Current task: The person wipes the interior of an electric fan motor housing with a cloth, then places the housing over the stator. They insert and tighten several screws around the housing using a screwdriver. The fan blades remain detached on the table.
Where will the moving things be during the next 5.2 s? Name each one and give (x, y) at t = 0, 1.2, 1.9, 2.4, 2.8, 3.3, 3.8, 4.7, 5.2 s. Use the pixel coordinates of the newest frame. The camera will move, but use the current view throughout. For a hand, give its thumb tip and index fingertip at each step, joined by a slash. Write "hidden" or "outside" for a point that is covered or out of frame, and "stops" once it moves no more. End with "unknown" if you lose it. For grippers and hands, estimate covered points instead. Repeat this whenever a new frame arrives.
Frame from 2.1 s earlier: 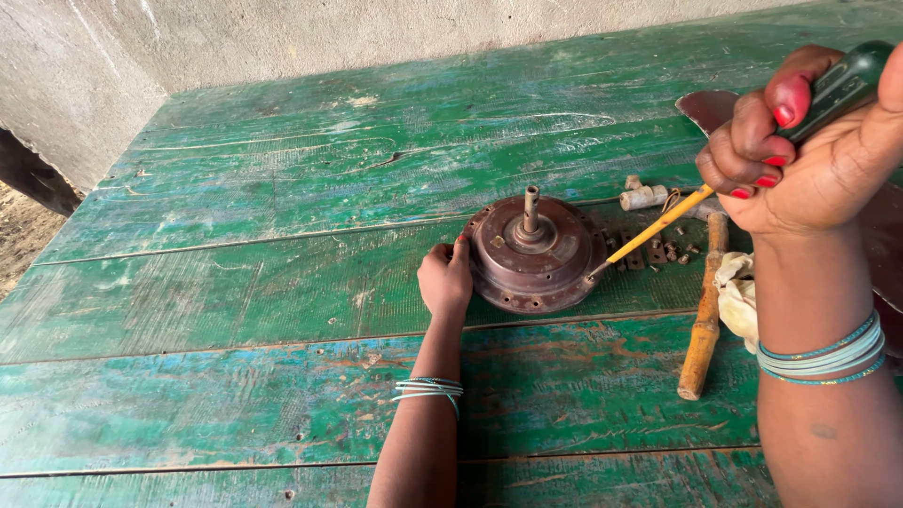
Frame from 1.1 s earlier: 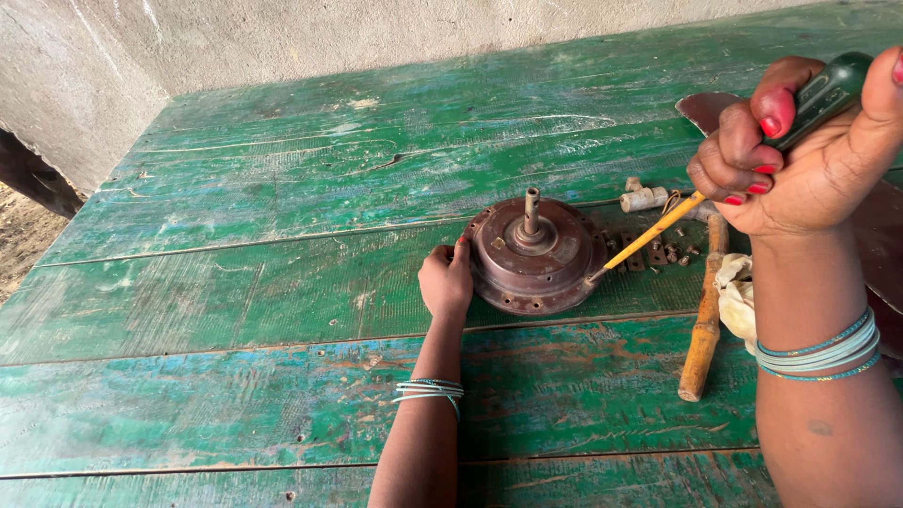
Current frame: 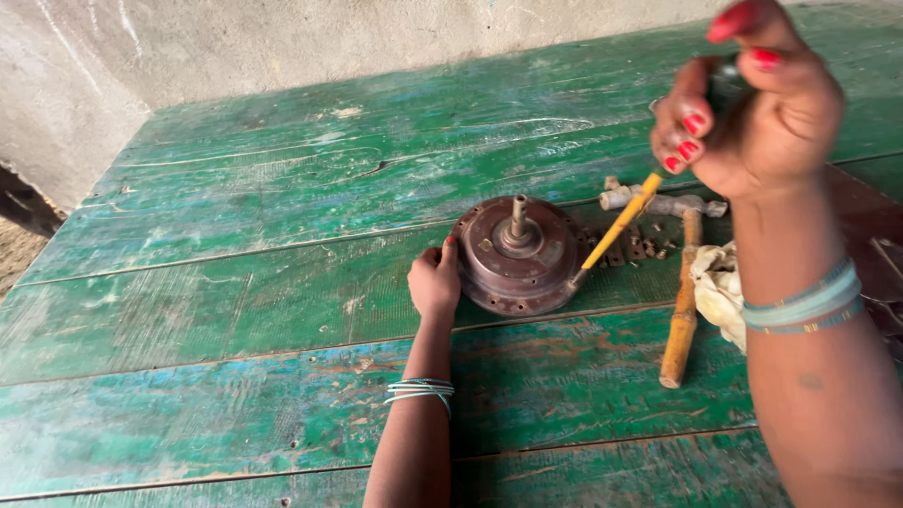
yellow screwdriver with green handle: (660, 172) (617, 174) (629, 168) (630, 174) (651, 160) (658, 141) (662, 145) (655, 146) (653, 152)
small metal screw: (571, 285) (568, 284) (569, 283) (573, 294) (574, 282) (561, 275) stops
right hand: (770, 54)/(727, 68) (667, 45)/(644, 78) outside/(671, 66) (693, 27)/(687, 89) (746, 10)/(703, 73) (768, 12)/(710, 57) (780, 13)/(728, 77) (764, 30)/(715, 95) (774, 45)/(705, 100)

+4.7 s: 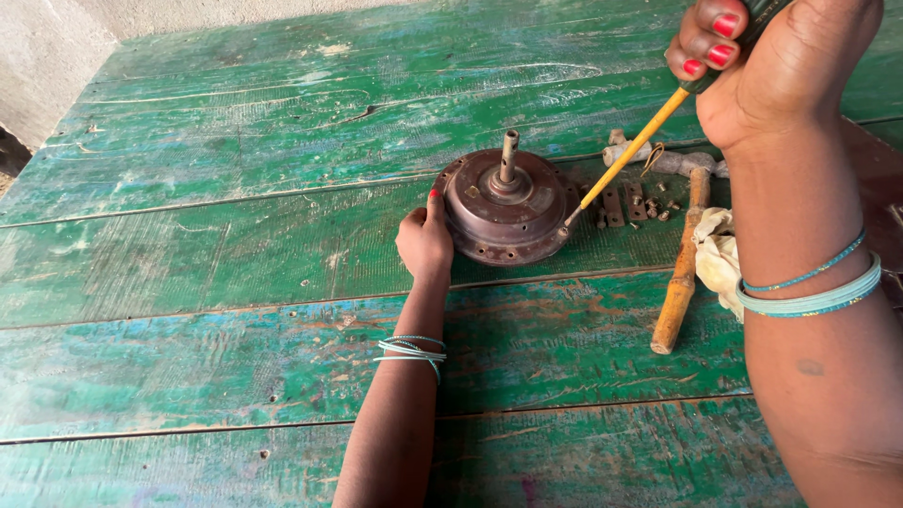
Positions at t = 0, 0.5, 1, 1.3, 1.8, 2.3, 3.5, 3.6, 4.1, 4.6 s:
yellow screwdriver with green handle: (680, 96) (677, 103) (637, 123) (628, 103) (652, 109) (654, 112) (714, 110) (710, 110) (658, 104) (659, 102)
right hand: outside/(757, 35) outside/(744, 42) outside/(720, 33) outside/(709, 17) outside/(722, 27) outside/(725, 33) outside/(816, 14) outside/(803, 20) outside/(734, 16) outside/(733, 1)

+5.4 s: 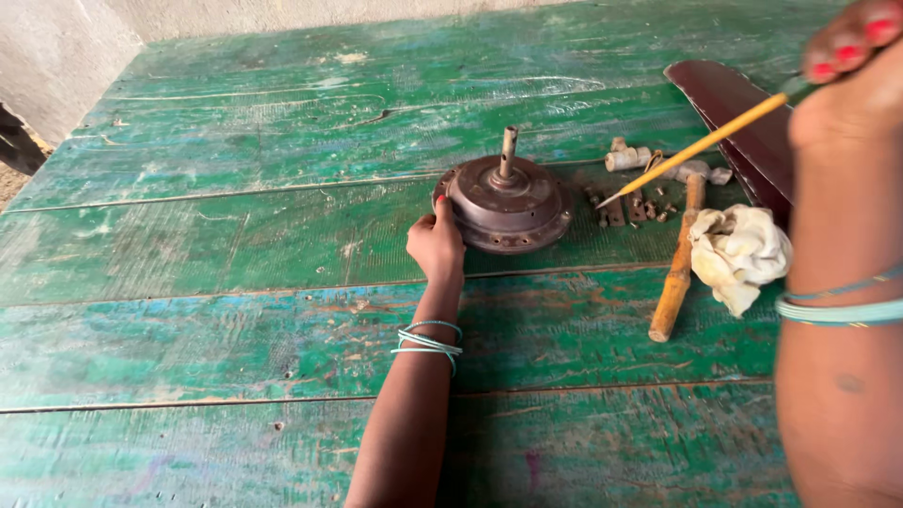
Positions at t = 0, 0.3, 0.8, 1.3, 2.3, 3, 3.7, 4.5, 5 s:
yellow screwdriver with green handle: (755, 113) (732, 157) (693, 232) (688, 194) (647, 185) (651, 196) stops
small metal screw: hidden hidden hidden hidden hidden hidden hidden (541, 204) (553, 227)
left hand: (442, 198)/(453, 232) (449, 202)/(449, 233) (439, 203)/(439, 231) (434, 206)/(435, 233) (441, 208)/(441, 230) (429, 197)/(441, 230) (461, 172)/(484, 167) (474, 175)/(537, 167) (461, 179)/(469, 192)
right hand: outside/(885, 37) (609, 195)/(614, 190) (578, 251)/(590, 246) (571, 172)/(572, 163) (585, 231)/(573, 225) (597, 267)/(592, 252) (581, 202)/(571, 188) (558, 206)/(540, 192) (562, 230)/(556, 220)

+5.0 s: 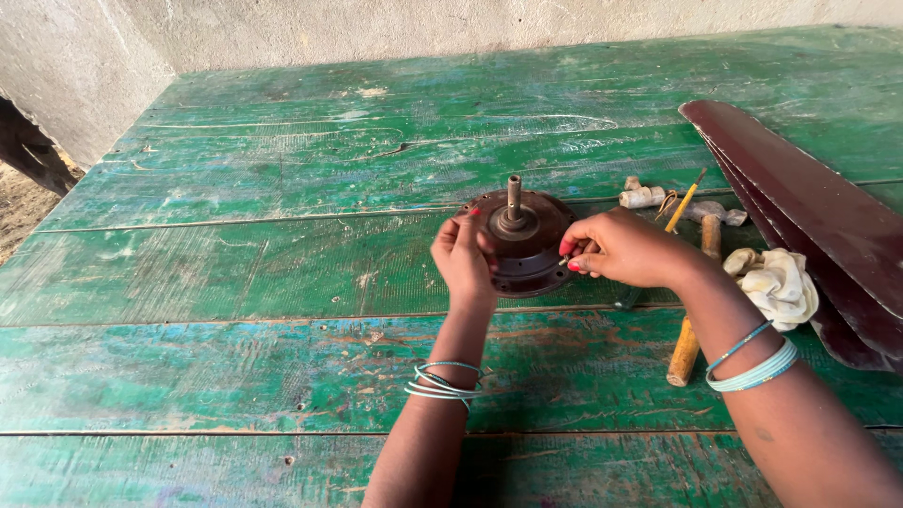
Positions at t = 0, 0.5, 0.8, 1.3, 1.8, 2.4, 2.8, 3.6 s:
left hand: (471, 211)/(479, 225) (435, 228)/(438, 239) (448, 226)/(441, 240) (442, 225)/(438, 239) (446, 222)/(449, 248) stops
right hand: (574, 265)/(567, 254) (571, 273)/(561, 259) (567, 277)/(557, 265) (569, 277)/(559, 268) (566, 278)/(559, 267) stops

